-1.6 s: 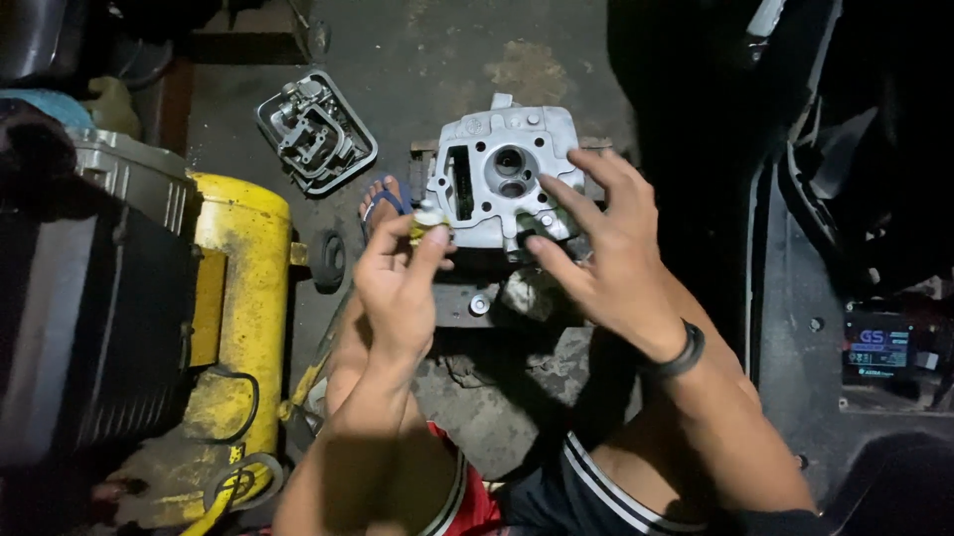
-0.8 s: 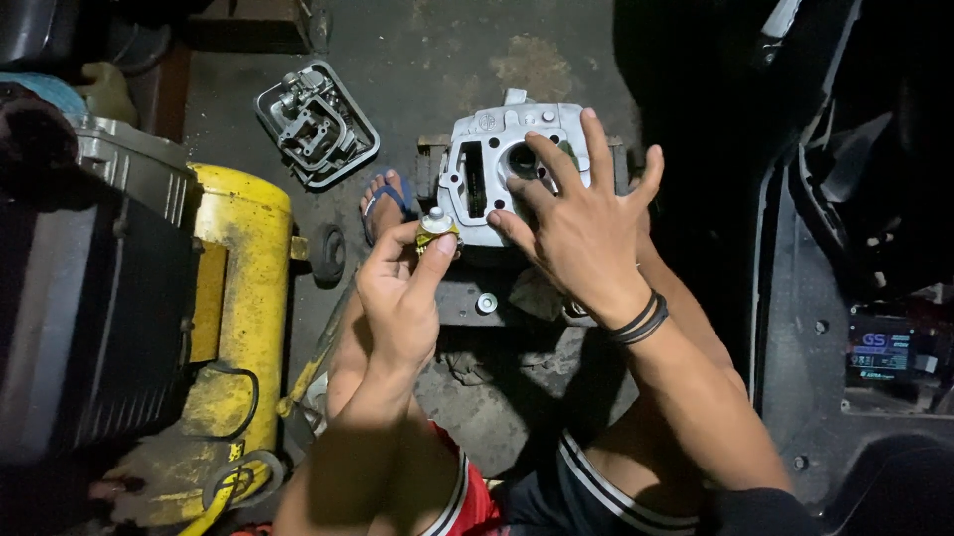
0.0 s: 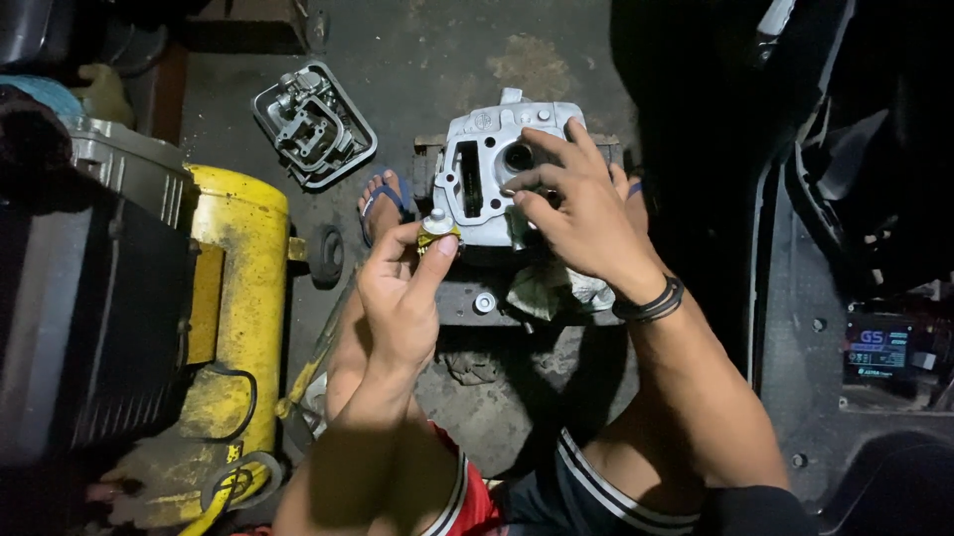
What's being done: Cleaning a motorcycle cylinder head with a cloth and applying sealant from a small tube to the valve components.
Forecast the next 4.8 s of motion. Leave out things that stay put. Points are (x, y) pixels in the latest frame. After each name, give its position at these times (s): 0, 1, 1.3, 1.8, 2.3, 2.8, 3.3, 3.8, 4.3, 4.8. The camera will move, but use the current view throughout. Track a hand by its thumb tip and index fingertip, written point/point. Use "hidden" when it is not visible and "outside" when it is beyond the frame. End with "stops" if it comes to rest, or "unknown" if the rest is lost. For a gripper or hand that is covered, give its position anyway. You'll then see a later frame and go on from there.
right hand: (517, 198)/(510, 187) (503, 213)/(504, 186) (503, 216)/(507, 187) (493, 222)/(513, 176) (484, 231)/(510, 171) (477, 222)/(508, 165) (477, 220)/(503, 158) (484, 229)/(496, 177) (490, 226)/(505, 184) (482, 229)/(504, 171)

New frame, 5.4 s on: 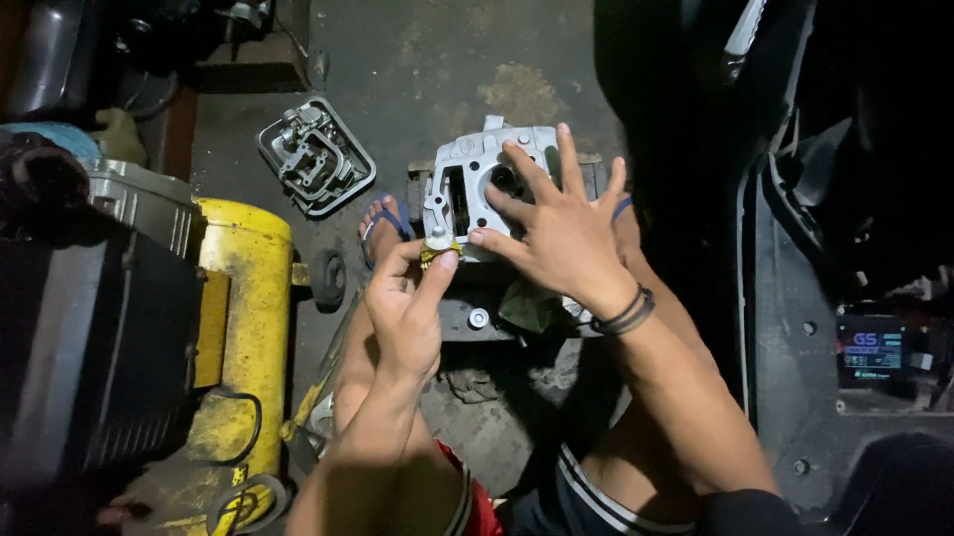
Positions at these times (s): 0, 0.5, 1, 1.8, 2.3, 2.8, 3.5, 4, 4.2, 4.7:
small yellow sealant tube: (437, 250) (433, 249) (436, 250) (425, 249) (432, 248) (431, 247) (430, 249) (425, 245) (418, 245) (402, 249)
left hand: (448, 263)/(445, 250) (443, 266)/(440, 250) (445, 267)/(441, 250) (434, 266)/(432, 251) (441, 265)/(438, 247) (441, 261)/(439, 245) (440, 264)/(437, 248) (435, 260)/(433, 246) (427, 262)/(425, 247) (414, 265)/(409, 252)

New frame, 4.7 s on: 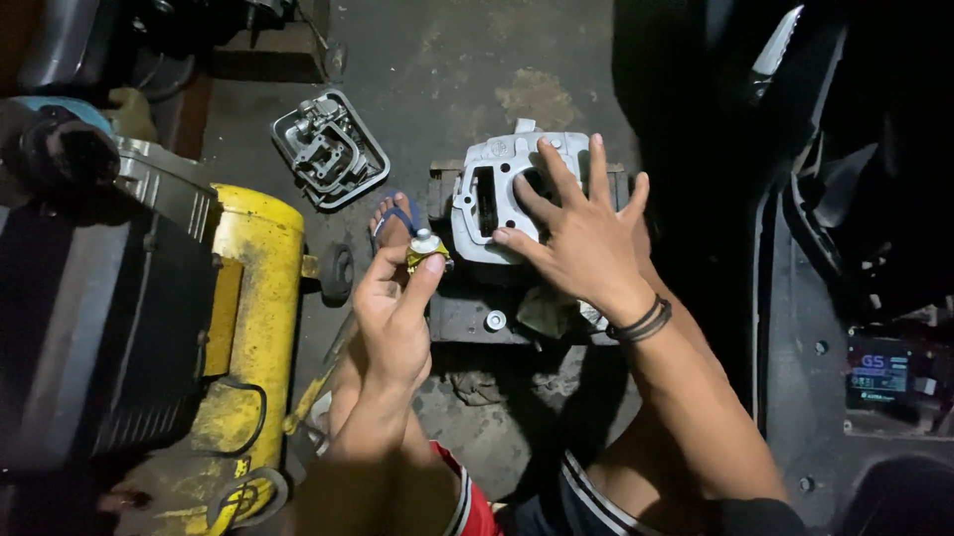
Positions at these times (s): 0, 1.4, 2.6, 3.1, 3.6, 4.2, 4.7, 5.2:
small yellow sealant tube: (425, 250) (450, 252) (455, 254) (452, 249) (445, 250) (449, 254) (434, 248) (457, 299)
left hand: (436, 267)/(432, 253) (451, 271)/(449, 255) (454, 272)/(452, 254) (453, 267)/(450, 251) (446, 271)/(442, 252) (450, 271)/(448, 253) (434, 262)/(429, 247) (458, 302)/(445, 300)

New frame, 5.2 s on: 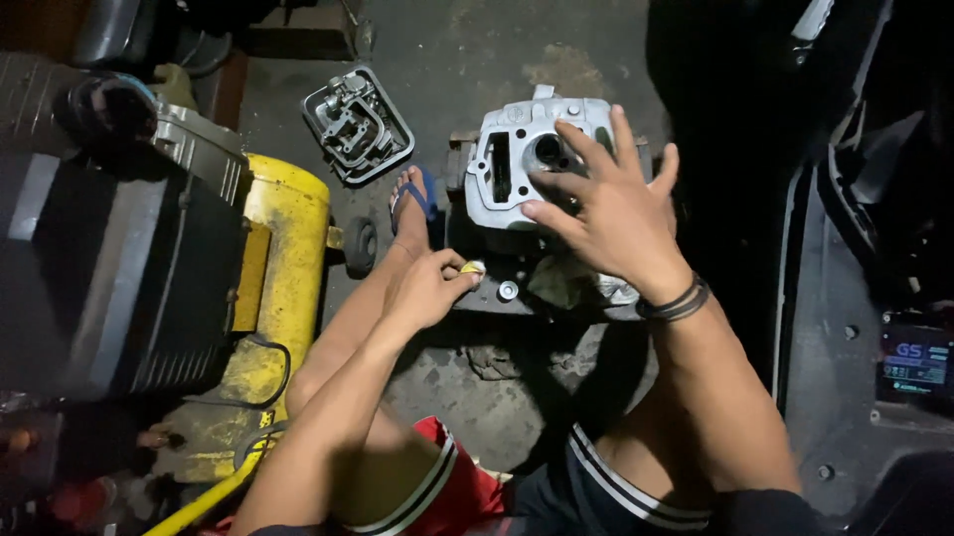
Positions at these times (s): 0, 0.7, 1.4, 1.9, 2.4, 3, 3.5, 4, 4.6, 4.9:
left hand: (474, 278)/(461, 276) (471, 157)/(449, 147) (504, 134)/(478, 113) (503, 141)/(475, 121) (501, 149)/(437, 109) (511, 161)/(462, 109) stops
right hand: (520, 217)/(536, 179) (545, 208)/(552, 198) (669, 135)/(648, 98) (690, 130)/(655, 72) (631, 153)/(636, 92) (563, 275)/(562, 207) (546, 262)/(542, 202) (532, 264)/(525, 203) (530, 271)/(521, 214) (535, 271)/(524, 214)

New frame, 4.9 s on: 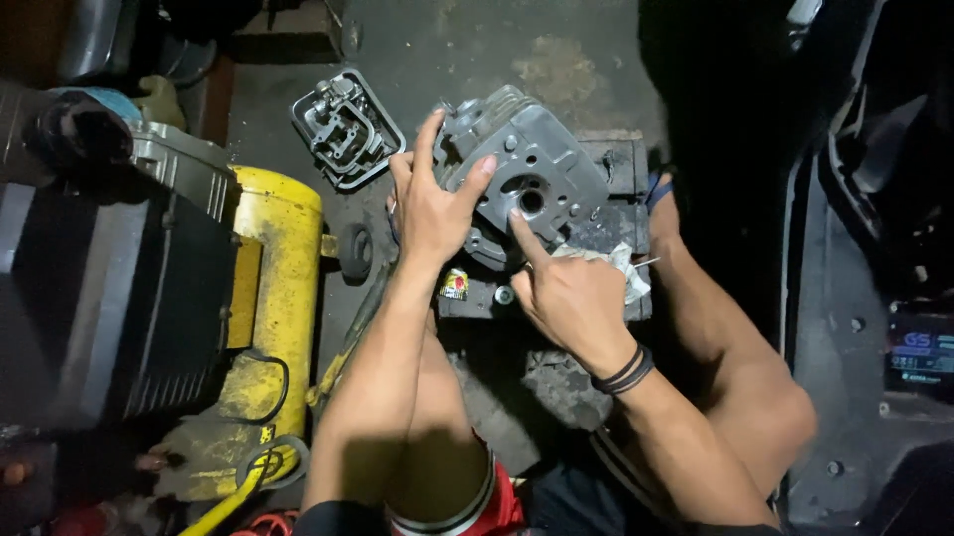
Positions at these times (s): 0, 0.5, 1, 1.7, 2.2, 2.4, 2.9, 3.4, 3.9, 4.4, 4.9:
right hand: (529, 272)/(514, 214) (527, 276)/(516, 212) (521, 272)/(516, 207) (519, 268)/(509, 194) (515, 266)/(511, 188) (532, 280)/(517, 206) (522, 271)/(504, 202) (502, 273)/(507, 188) (491, 271)/(506, 185) (494, 270)/(514, 182) (520, 279)/(510, 206)

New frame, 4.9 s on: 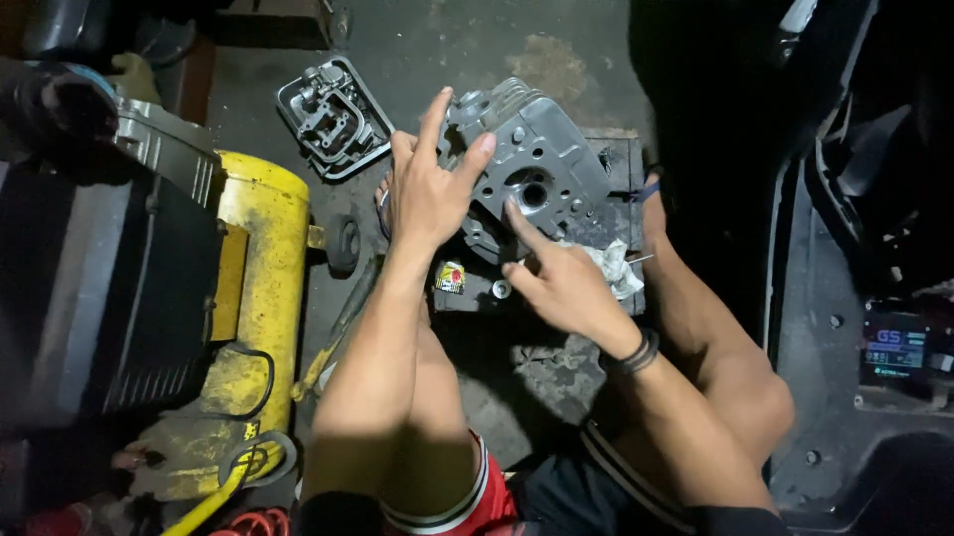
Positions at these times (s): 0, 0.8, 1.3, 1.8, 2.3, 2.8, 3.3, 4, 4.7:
right hand: (518, 273)/(509, 200) (523, 266)/(515, 208) (528, 273)/(519, 212) (536, 267)/(528, 205) (543, 259)/(528, 201) (545, 249)/(523, 196) (568, 247)/(525, 198) (540, 255)/(520, 196) (526, 257)/(522, 189)

